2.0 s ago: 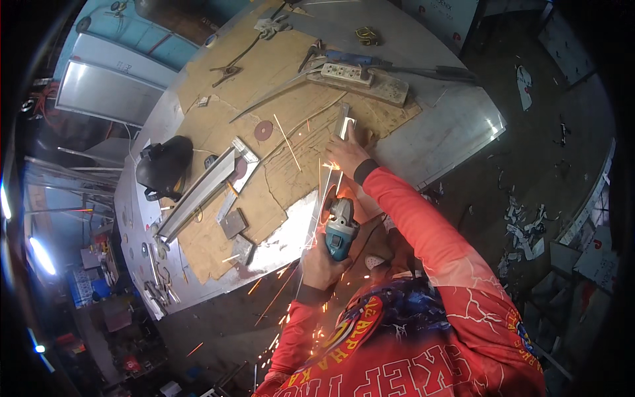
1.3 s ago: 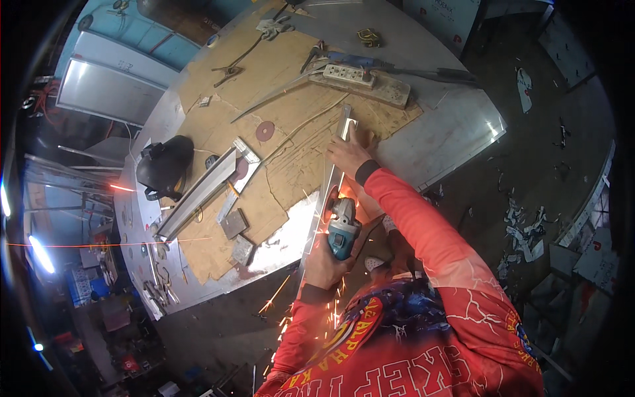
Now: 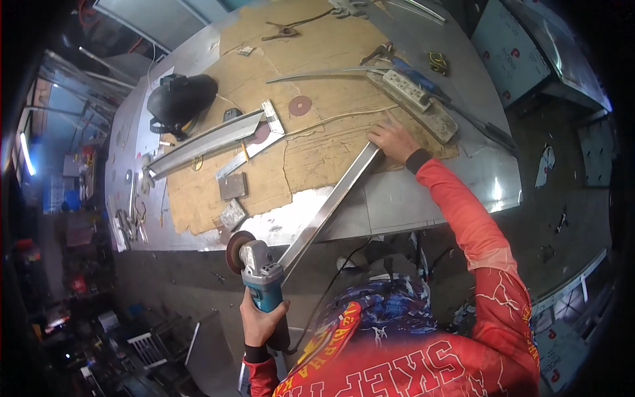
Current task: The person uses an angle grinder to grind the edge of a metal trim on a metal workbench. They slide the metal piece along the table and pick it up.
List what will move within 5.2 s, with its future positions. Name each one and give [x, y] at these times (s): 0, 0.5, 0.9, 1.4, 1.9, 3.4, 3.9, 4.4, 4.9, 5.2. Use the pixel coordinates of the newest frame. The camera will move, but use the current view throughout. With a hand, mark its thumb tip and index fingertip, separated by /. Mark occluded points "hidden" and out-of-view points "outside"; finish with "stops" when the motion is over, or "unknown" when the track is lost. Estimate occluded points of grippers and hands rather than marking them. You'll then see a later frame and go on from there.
teal angle grinder: [264, 281] [279, 290] [282, 294] [288, 284] [294, 270] [294, 264] [299, 261] [302, 258] [306, 255] [306, 254]
long mitred metal trim: [325, 212] [325, 202] [303, 220] [306, 225] [317, 218] [323, 209] [325, 206] [327, 205] stops
left hand: [286, 302]/[266, 285] [301, 308]/[280, 293] [299, 313]/[280, 295] [293, 312]/[277, 286] [293, 296]/[281, 267] [293, 290]/[285, 247] [295, 285]/[289, 257] [300, 281]/[295, 243] [304, 278]/[298, 250] [304, 276]/[297, 243]
right hand: [378, 139]/[372, 139] [389, 125]/[376, 118] [365, 154]/[359, 150] [362, 167]/[358, 161] [360, 165]/[355, 161] [359, 164]/[357, 158] [358, 167]/[355, 159] [359, 169]/[354, 159] [358, 167]/[353, 154] [356, 169]/[351, 160]

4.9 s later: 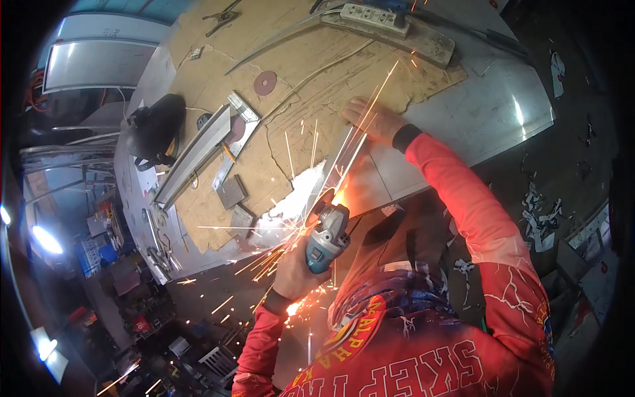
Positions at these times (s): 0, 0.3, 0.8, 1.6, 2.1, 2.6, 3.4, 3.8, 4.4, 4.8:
teal angle grinder: [324, 243] [324, 242] [325, 241] [329, 233] [330, 229] [334, 224] [332, 226] [329, 229] [333, 224] [334, 224]
left hand: [329, 269]/[314, 241] [328, 267]/[310, 234] [331, 268]/[307, 226] [332, 262]/[315, 229] [336, 260]/[315, 223] [340, 254]/[318, 217] [336, 256]/[318, 213] [336, 257]/[315, 224] [339, 255]/[317, 213] [337, 252]/[320, 223]

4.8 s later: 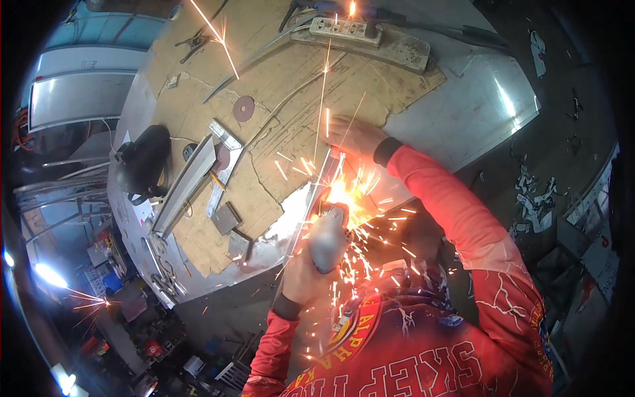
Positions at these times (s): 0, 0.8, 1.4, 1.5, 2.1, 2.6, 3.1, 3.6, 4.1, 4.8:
teal angle grinder: [328, 240] [327, 234] [330, 231] [330, 229] [320, 238] [326, 236] [329, 233] [329, 228] [330, 228] [333, 221]
long mitred metal trim: [320, 192] [318, 191] [318, 189] [318, 187] [320, 178] [320, 187] stops
left hand: [334, 267]/[314, 241] [337, 263]/[311, 227] [339, 262]/[313, 219] [340, 260]/[312, 218] [325, 267]/[302, 233] [333, 266]/[312, 231] [338, 264]/[310, 223] [338, 258]/[317, 218] [340, 255]/[314, 214] [343, 251]/[315, 213]

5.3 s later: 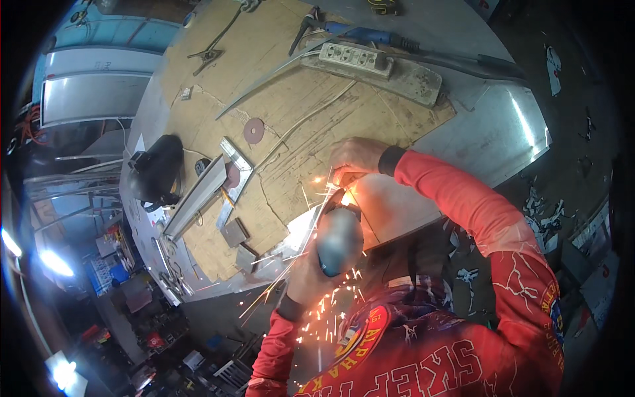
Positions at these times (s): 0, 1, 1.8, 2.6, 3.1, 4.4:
teal angle grinder: [337, 241] [294, 300] [319, 354] [332, 363] [316, 374] [297, 360]
long mitred metal trim: [319, 206] [315, 221] [305, 210] [357, 185] [355, 195] [355, 195]
left hand: [345, 273]/[320, 233] [320, 320]/[296, 297] [316, 368]/[325, 349] [333, 372]/[335, 356] [319, 381]/[321, 368] [280, 370]/[295, 354]
right hand: [339, 176]/[334, 173] [338, 165]/[330, 160] [327, 139]/[332, 128] [404, 88]/[408, 73] [403, 200]/[408, 193] [403, 276]/[403, 270]

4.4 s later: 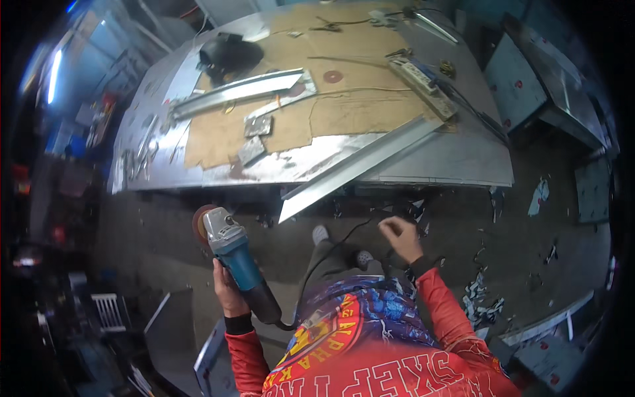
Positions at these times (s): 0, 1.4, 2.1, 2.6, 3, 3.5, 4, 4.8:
teal angle grinder: [238, 260] [209, 203] [252, 215] [334, 197] [354, 194] [423, 213] [344, 190] [339, 187]
long mitred metal trim: [362, 163] [411, 211] [366, 167] [353, 155] stops
left hand: [211, 260]/[241, 252] [219, 213]/[219, 204] [267, 218]/[253, 208] [348, 203]/[326, 198] [365, 201]/[341, 197] [429, 230]/[408, 215] [357, 196]/[334, 190] [350, 197]/[326, 189]
right hand: [383, 226]/[382, 224] [407, 227]/[415, 220] [410, 185]/[398, 168] [388, 160]/[380, 147] [386, 161]/[380, 149] [386, 163]/[377, 150] [386, 163]/[379, 151] [389, 167]/[385, 154]

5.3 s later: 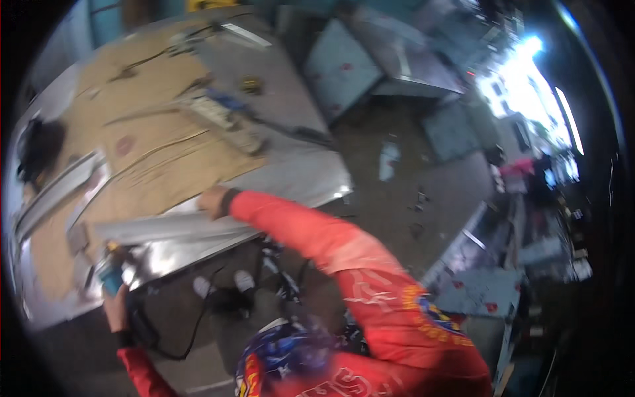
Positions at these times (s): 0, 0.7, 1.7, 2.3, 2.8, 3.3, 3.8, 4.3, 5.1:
teal angle grinder: [113, 280] [128, 268] [110, 274] [140, 266] [185, 264] [154, 268] [147, 264] [149, 267] [156, 253]
long mitred metal trim: [169, 229] [183, 222] [181, 223] [187, 219] [184, 221] [188, 219] [186, 220] [185, 218] [236, 203]
left hand: [121, 286]/[114, 280] [142, 272]/[128, 272] [121, 273]/[112, 277] [152, 268]/[134, 268] [198, 281]/[172, 273] [167, 278]/[146, 273] [162, 272]/[143, 273] [163, 273]/[149, 275] [178, 270]/[140, 244]
right hand: [213, 219]/[207, 211] [226, 214]/[218, 202] [224, 216]/[217, 201] [228, 218]/[221, 203] [229, 219]/[221, 204] [231, 218]/[224, 202] [229, 218]/[222, 202] [226, 218]/[218, 203] [287, 223]/[292, 224]

